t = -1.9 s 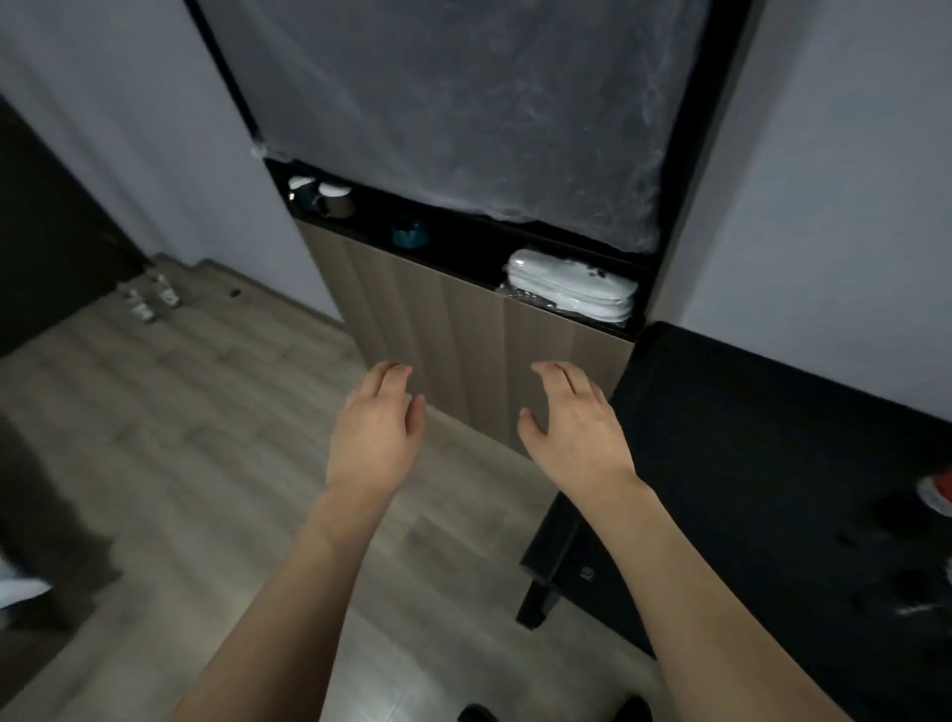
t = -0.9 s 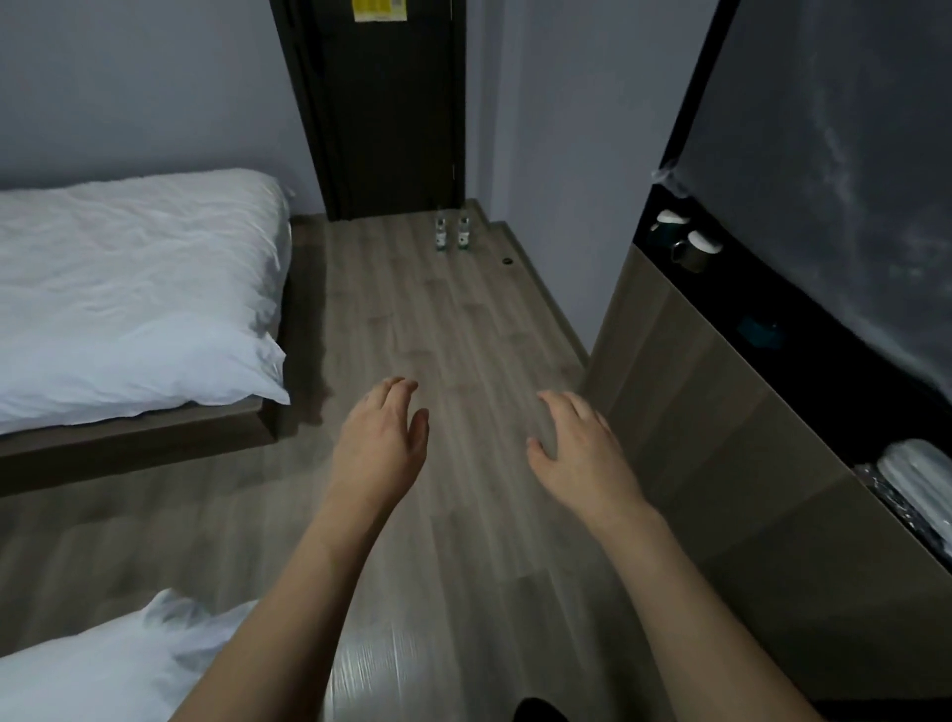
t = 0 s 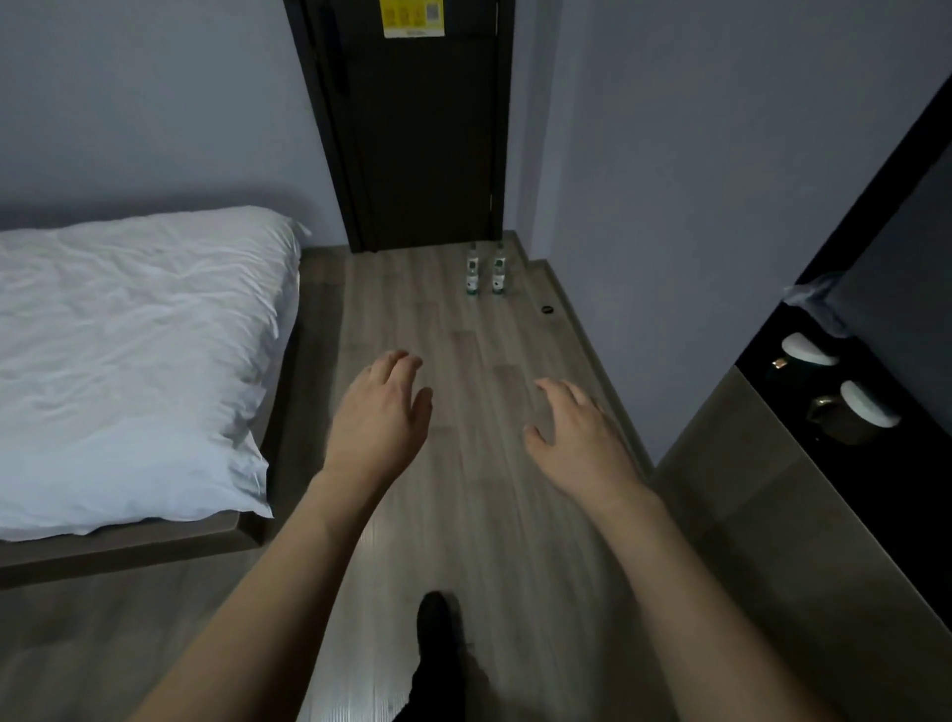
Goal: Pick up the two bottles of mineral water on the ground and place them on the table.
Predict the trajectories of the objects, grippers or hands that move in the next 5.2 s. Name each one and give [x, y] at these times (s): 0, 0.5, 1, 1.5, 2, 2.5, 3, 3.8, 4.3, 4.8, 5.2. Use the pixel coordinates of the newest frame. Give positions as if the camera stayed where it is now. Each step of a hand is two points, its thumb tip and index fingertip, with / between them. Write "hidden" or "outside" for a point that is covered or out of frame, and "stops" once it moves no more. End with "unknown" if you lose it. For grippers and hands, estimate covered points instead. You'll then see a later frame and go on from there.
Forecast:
green-capped water bottle: [472, 281] [472, 281] [472, 281] [472, 281] [472, 281] [472, 281] [472, 281] [482, 186] [488, 101] [497, 93] [518, 95]
green-capped water bottle: [498, 280] [498, 280] [498, 280] [498, 280] [498, 280] [498, 280] [498, 280] [501, 194] [511, 108] [517, 111] [531, 115]
left hand: [424, 390]/[413, 361] [414, 218]/[409, 205] [429, 152]/[426, 145] [413, 114]/[411, 111] [427, 101]/[427, 99] [458, 122]/[459, 122] [475, 247]/[474, 245] [486, 166]/[481, 164] [493, 74]/[488, 73] [507, 64]/[501, 65] [530, 67]/[525, 67]
right hand: [529, 423]/[540, 376] [480, 244]/[489, 218] [476, 171]/[485, 157] [449, 123]/[458, 112] [458, 107]/[465, 103] [490, 131]/[494, 130] [492, 245]/[503, 244] [501, 174]/[506, 174] [512, 80]/[518, 83] [521, 79]/[526, 84] [536, 81]/[539, 86]

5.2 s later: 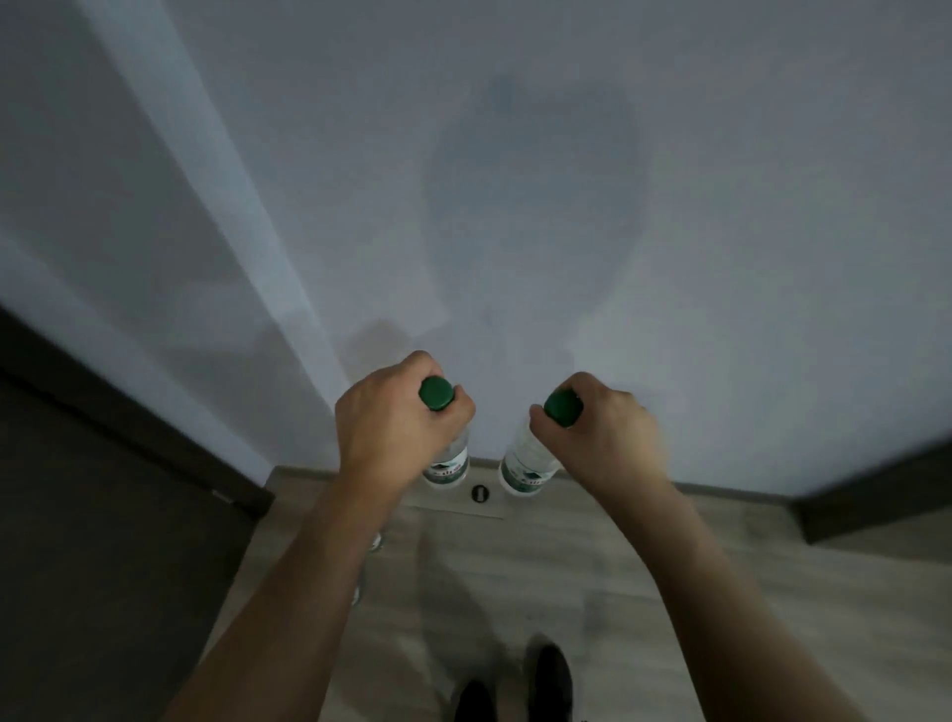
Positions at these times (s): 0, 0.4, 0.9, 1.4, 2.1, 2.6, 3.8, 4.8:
green-capped water bottle: [445, 451] [611, 457] outside outside outside outside outside outside
green-capped water bottle: [533, 453] [704, 501] outside outside outside outside outside outside
left hand: [458, 389]/[431, 397] [658, 408]/[629, 406] outside outside outside outside unknown
right hand: [537, 407]/[561, 409] [755, 458]/[779, 472] outside outside outside unknown

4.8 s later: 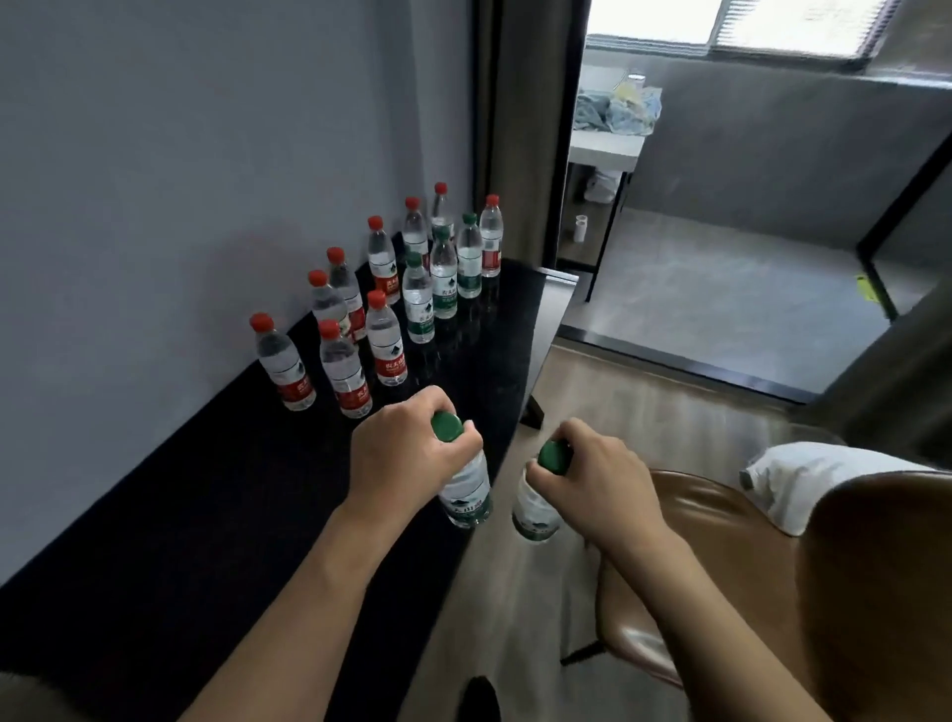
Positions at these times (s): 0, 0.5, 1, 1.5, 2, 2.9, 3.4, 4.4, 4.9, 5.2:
green-capped water bottle: [463, 479] [358, 438] [258, 515] [241, 514] [226, 523] [226, 523] hidden hidden hidden hidden
green-capped water bottle: [540, 500] [430, 450] [319, 466] [287, 448] [288, 448] [288, 448] hidden hidden hidden hidden
left hand: [471, 424]/[445, 433] [351, 379]/[330, 391] [231, 450]/[213, 470] [217, 466]/[200, 478] [199, 478]/[138, 503] unknown
right hand: [531, 463]/[558, 457] [402, 390]/[420, 378] [281, 405]/[285, 391] [242, 397]/[245, 379] [268, 395]/[255, 367] outside unknown

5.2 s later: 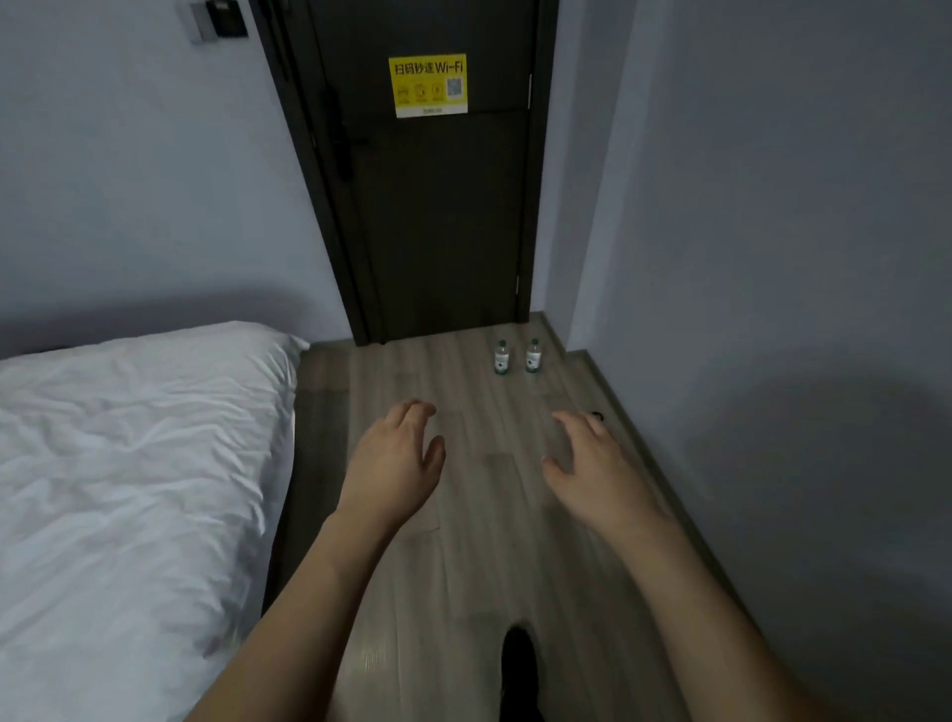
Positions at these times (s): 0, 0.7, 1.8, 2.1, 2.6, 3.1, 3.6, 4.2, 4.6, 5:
green-capped water bottle: [501, 357] [501, 357] [501, 357] [501, 357] [504, 357] [501, 292] [512, 200] [539, 192] [587, 206] [609, 270]
green-capped water bottle: [533, 356] [533, 356] [533, 356] [533, 356] [531, 357] [524, 305] [539, 208] [555, 217] [589, 238] [596, 308]
left hand: [440, 437]/[431, 409] [438, 251]/[433, 241] [485, 188]/[483, 186] [499, 248]/[498, 245] [504, 348]/[503, 344] [505, 281]/[501, 278] [514, 182]/[510, 179] [546, 176]/[540, 172] [596, 188]/[592, 182] [623, 248]/[624, 242]
right hand: [546, 456]/[556, 411] [494, 263]/[499, 243] [523, 195]/[527, 192] [532, 257]/[537, 255] [529, 345]/[535, 345] [526, 289]/[532, 288] [541, 188]/[548, 186] [560, 194]/[568, 196] [596, 213]/[601, 217] [608, 278]/[606, 286]

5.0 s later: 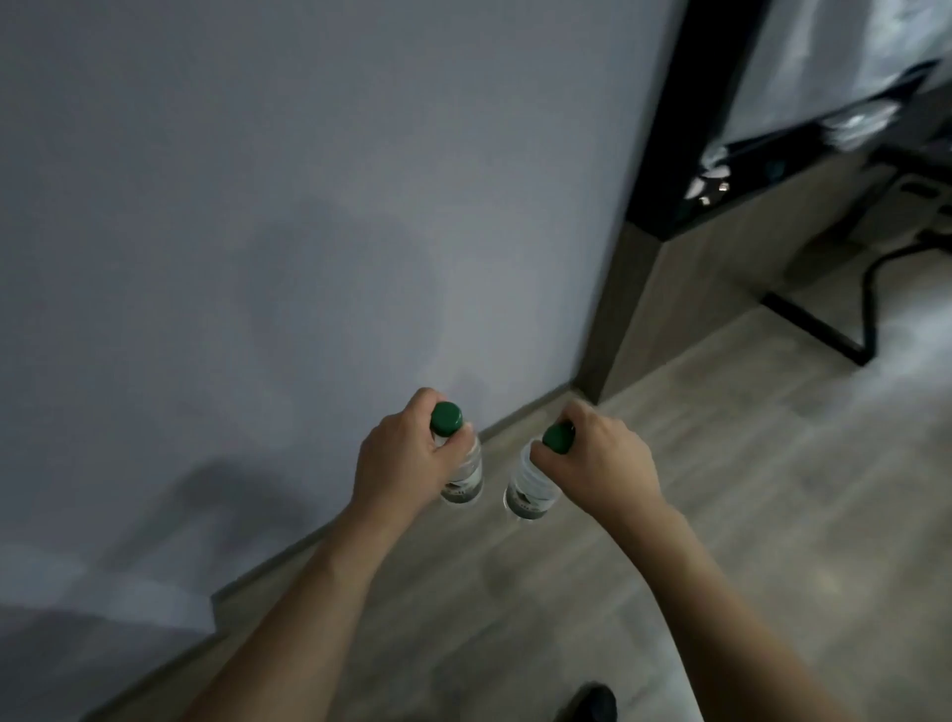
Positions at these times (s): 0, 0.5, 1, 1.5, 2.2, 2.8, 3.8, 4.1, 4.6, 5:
green-capped water bottle: [460, 460] [792, 392] [885, 304] outside outside outside outside outside outside outside
green-capped water bottle: [535, 476] [902, 449] outside outside outside outside outside outside outside outside
left hand: [467, 423]/[445, 425] [822, 352]/[801, 347] [927, 268]/[905, 264] outside outside outside outside outside outside outside
right hand: [540, 444]/[570, 442] [902, 398]/[934, 407] outside outside outside outside outside outside outside outside

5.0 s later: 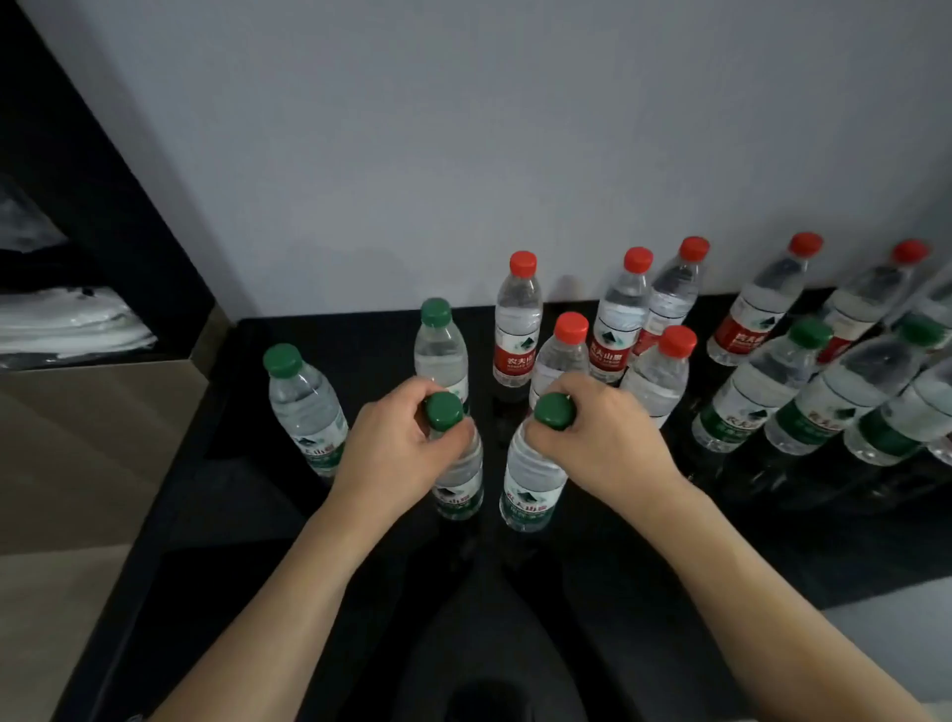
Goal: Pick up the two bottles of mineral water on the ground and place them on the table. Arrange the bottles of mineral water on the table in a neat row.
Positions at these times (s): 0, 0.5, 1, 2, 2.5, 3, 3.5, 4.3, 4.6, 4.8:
green-capped water bottle: [455, 464] [463, 482] [464, 484] [464, 486] [464, 485] [319, 472] [72, 159] [228, 267] [240, 282] [243, 282]
green-capped water bottle: [534, 469] [540, 483] [542, 490] [544, 497] [548, 494] [556, 517] [282, 162] [274, 262] [279, 276] [283, 283]
left hand: [474, 424]/[455, 413] [481, 417]/[472, 416] [501, 447]/[462, 414] [460, 431]/[413, 383] [484, 411]/[464, 416] [250, 209]/[181, 272] outside [207, 196]/[192, 208] [229, 218]/[214, 226] [232, 216]/[219, 221]
right hand: [526, 427]/[546, 416] [525, 425]/[539, 411] [524, 462]/[555, 407] [542, 446]/[570, 387] [516, 417]/[556, 407] [491, 308]/[541, 252] outside [232, 206]/[255, 187] [240, 221]/[261, 208] [248, 228]/[267, 216]

